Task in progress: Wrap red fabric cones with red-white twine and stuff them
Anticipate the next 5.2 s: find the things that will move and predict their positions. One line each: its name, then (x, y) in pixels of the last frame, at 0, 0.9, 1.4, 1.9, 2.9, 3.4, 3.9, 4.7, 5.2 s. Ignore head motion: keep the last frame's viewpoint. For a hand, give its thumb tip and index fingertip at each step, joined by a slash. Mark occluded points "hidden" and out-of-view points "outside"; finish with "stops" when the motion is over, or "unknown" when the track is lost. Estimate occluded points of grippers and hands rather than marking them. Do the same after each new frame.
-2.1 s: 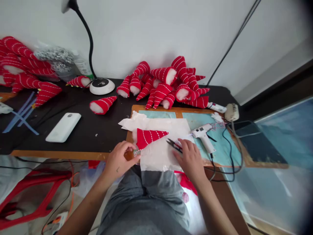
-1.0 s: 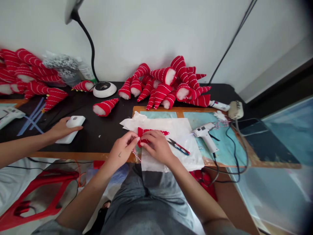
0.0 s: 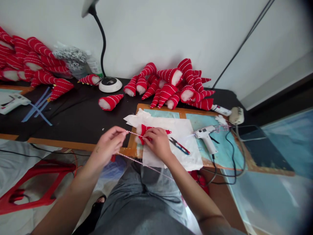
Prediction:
red-white twine: (137, 161) (133, 156) (134, 155) (130, 155) (126, 155) (123, 150) (123, 150) (156, 163) (122, 150)
thread snips: (179, 146) (179, 146) (178, 144) (180, 147) (137, 150) (133, 141) (131, 138) (131, 137) (131, 157)
left hand: (128, 133)/(126, 134) (134, 138)/(132, 139) (134, 135)/(134, 137) (132, 135)/(133, 135) (132, 135)/(133, 134) (131, 135)/(132, 136) (130, 136)/(131, 138) (132, 134)/(133, 136) (108, 120)/(108, 120)
right hand: (143, 138)/(144, 137) (144, 138)/(144, 137) (174, 145)/(179, 138) (188, 153)/(183, 146) (138, 153)/(133, 160) (133, 139)/(131, 147) (132, 136)/(131, 145) (132, 136)/(133, 145) (134, 163)/(131, 160)

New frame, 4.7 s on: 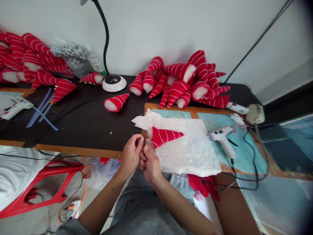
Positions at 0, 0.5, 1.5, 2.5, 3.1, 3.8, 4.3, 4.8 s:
red fabric cone with stuffing: (163, 136) (163, 136) (160, 141) (164, 144) (164, 140) (169, 136) (167, 105) (167, 131)
red-white twine: (176, 175) (133, 155) (147, 167) stops
thread snips: (145, 144) (150, 171) hidden (194, 156) stops
left hand: (143, 139)/(144, 141) (116, 123)/(115, 122) (156, 150)/(154, 150) (150, 144)/(149, 145) (154, 133)/(153, 132) (161, 120)/(156, 118) (173, 90)/(171, 91) (171, 149)/(169, 149)
right hand: (145, 143)/(145, 151) (152, 175)/(147, 170) (151, 146)/(150, 141) (149, 133)/(150, 135) (151, 127)/(152, 128) (159, 110)/(157, 112) (177, 81)/(174, 83) (173, 149)/(173, 149)

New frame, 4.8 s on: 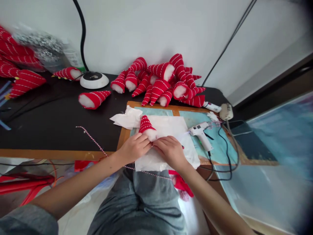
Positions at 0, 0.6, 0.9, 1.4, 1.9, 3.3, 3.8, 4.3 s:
white hot glue gun: (201, 133) (201, 133) (201, 133) (201, 133) (200, 131) (167, 162) (188, 157) (160, 124)
left hand: (150, 145)/(149, 146) (148, 143)/(148, 144) (148, 142)/(147, 143) (149, 140)/(147, 142) (150, 141)/(148, 142) (144, 140)/(152, 139) (148, 137)/(150, 139) (147, 140)/(148, 142)
right hand: (153, 145)/(154, 146) (151, 143)/(152, 142) (150, 143)/(151, 144) (156, 146)/(151, 144) (201, 143)/(204, 133) (166, 170)/(165, 169) (184, 165)/(180, 162) (150, 134)/(157, 129)

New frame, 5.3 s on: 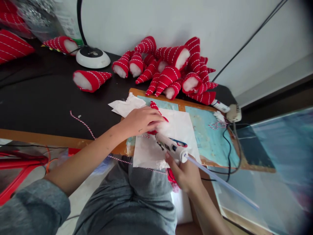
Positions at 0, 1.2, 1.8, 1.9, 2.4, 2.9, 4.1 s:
white hot glue gun: (172, 148) (175, 151) (200, 131) (202, 134) stops
left hand: (159, 123)/(165, 121) (158, 120)/(164, 119) (158, 123)/(161, 117) (157, 122)/(161, 117) (156, 119)/(159, 113) stops
right hand: (167, 154)/(165, 149) (171, 159)/(169, 156) (203, 139)/(207, 133) (201, 140)/(206, 130) (149, 140)/(147, 141) (154, 140)/(154, 140) (162, 139)/(160, 138)

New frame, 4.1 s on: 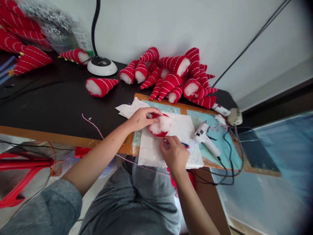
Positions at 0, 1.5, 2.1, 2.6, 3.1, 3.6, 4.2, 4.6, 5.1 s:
red fabric cone with stuffing: (159, 124) (159, 123) (160, 125) (160, 124) (160, 124) (160, 124) (160, 124) (163, 126) (169, 116)
left hand: (159, 120)/(162, 116) (161, 126)/(167, 122) (162, 126)/(167, 122) (162, 126)/(167, 122) (161, 126)/(167, 122) (162, 126)/(167, 122) (162, 126)/(166, 123) (155, 138)/(172, 120) (165, 132)/(164, 95)
right hand: (165, 140)/(164, 139) (165, 137)/(164, 136) (169, 141)/(165, 139) (169, 140)/(166, 136) (166, 141)/(162, 136) (167, 142)/(162, 136) (175, 139)/(173, 138) (163, 142)/(171, 123) (177, 123)/(176, 117)

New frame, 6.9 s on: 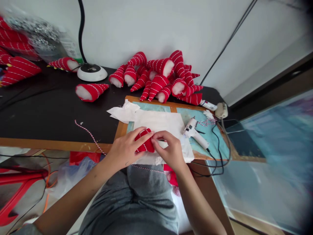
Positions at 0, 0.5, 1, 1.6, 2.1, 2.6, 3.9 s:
red fabric cone with stuffing: (144, 141) (144, 141) (142, 140) (138, 138) (137, 136) (138, 137) (136, 133)
white hot glue gun: (193, 131) (193, 131) (192, 129) (209, 129) (178, 170) (172, 167) (179, 172)
left hand: (140, 146)/(152, 133) (144, 146)/(151, 133) (145, 144)/(146, 134) (136, 143)/(138, 121) (133, 141)/(138, 123) (134, 143)/(139, 125) (133, 138)/(138, 128)
right hand: (153, 140)/(153, 138) (152, 139)/(153, 137) (197, 140)/(203, 128) (199, 134)/(204, 134) (169, 174)/(167, 174) (164, 169)/(162, 170) (168, 171)/(167, 173)

